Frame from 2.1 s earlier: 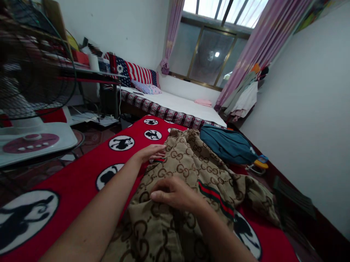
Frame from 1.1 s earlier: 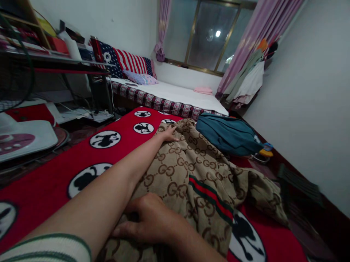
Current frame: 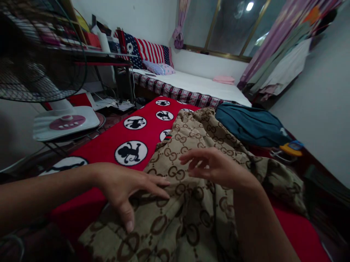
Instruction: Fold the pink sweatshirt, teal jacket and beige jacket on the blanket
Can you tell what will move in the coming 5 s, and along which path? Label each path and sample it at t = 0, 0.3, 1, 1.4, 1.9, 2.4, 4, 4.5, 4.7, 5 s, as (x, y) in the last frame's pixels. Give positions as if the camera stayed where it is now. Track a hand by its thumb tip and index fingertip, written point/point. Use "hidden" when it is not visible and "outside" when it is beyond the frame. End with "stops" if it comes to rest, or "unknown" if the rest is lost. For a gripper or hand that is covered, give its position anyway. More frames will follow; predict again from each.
beige patterned jacket: (189, 178) (188, 168) (196, 166) (193, 164) (194, 162) (193, 161) (193, 162) (201, 160) (187, 151) (184, 158)
left hand: (129, 233)/(172, 197) (121, 252)/(162, 216) (173, 228)/(165, 218) (188, 127)/(187, 120) (188, 123)/(192, 123) (182, 117)/(184, 114) (190, 154)/(195, 146) (182, 129)/(181, 115) (149, 118)/(146, 109) (163, 119)/(157, 107)
right hand: (188, 174)/(179, 162) (208, 169)/(192, 165) (213, 152)/(204, 151) (203, 150)/(204, 141) (204, 149)/(199, 142) (180, 157)/(181, 145) unknown

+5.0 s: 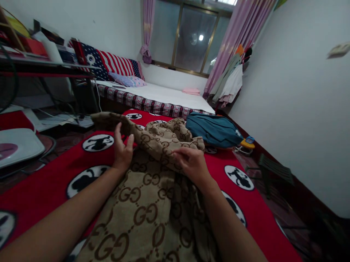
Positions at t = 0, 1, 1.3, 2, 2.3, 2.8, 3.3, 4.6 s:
beige patterned jacket: (159, 175) (168, 190) (166, 188) (155, 177) (156, 177) (162, 172) (157, 173) (154, 190)
left hand: (132, 136)/(123, 124) (163, 164)/(169, 148) (162, 161)/(167, 146) (127, 151)/(135, 149) (148, 137)/(152, 129) (162, 162)/(165, 163) (155, 148)/(157, 136) (155, 156)/(160, 147)
right hand: (175, 155)/(172, 155) (240, 221)/(247, 236) (229, 225)/(230, 217) (173, 197)/(169, 178) (172, 190)/(168, 180) (193, 125)/(195, 132) unknown

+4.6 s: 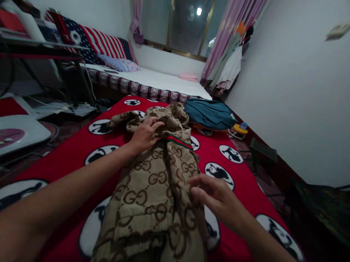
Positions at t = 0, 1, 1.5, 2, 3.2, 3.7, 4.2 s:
beige patterned jacket: (161, 160) (156, 159) (152, 161) (157, 167) (161, 155) (158, 152) (158, 151)
left hand: (159, 136)/(163, 127) (132, 150)/(135, 151) (122, 145)/(122, 147) (165, 143)/(176, 144) (173, 145)/(175, 135) (168, 125)/(163, 118) (152, 124)/(150, 120)
right hand: (194, 185)/(191, 186) (151, 216)/(148, 207) (136, 239)/(123, 206) (183, 261)/outside (176, 149)/(173, 151) (170, 146)/(174, 137) (170, 146)/(175, 137)

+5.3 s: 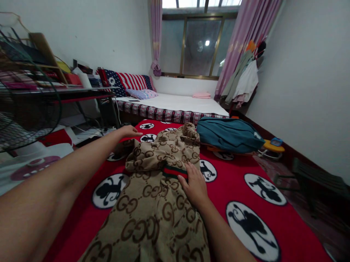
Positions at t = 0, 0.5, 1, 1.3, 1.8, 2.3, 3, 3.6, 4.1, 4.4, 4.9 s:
beige patterned jacket: (161, 186) (159, 187) (161, 194) (163, 192) (162, 190) (161, 189) (154, 187) (147, 197) (167, 187) (167, 178) (170, 180)
left hand: (144, 135)/(140, 136) (131, 153)/(131, 150) unknown
right hand: (180, 176)/(185, 164) (181, 175)/(185, 164) (192, 168)/(190, 165) (192, 169)/(188, 168) (188, 171)/(185, 174) (189, 171)/(186, 169) (167, 150)/(168, 139) (166, 131)/(165, 138) (191, 158)/(191, 161) (194, 145)/(197, 140) (189, 139)/(189, 135)

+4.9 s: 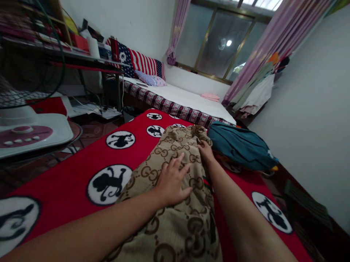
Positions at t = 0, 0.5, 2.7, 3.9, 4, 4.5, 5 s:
beige patterned jacket: (174, 182) (166, 201) (193, 158) (179, 178) (179, 177) (178, 183) (177, 184)
left hand: (191, 191)/(191, 166) (185, 184)/(188, 164) (170, 136)/(170, 135) (173, 148)/(173, 145) (183, 145)/(182, 141) (190, 153)/(189, 144) (190, 152)/(190, 143)
right hand: (200, 142)/(200, 138) (170, 197)/(166, 188) (213, 156)/(211, 159) (212, 157)/(211, 147) (208, 151)/(208, 140) (192, 156)/(196, 149) (195, 155)/(197, 148)

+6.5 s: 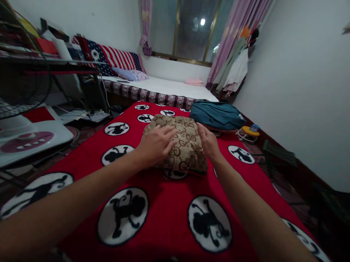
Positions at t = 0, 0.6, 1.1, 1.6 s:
beige patterned jacket: (175, 144) (172, 142) (171, 138) (171, 143)
left hand: (175, 141)/(177, 131) (169, 139)/(167, 132) (177, 138)/(172, 136) (171, 126)/(167, 120)
right hand: (198, 127)/(193, 124) (186, 145)/(185, 139) (185, 135)/(187, 135) (179, 133)/(182, 127)

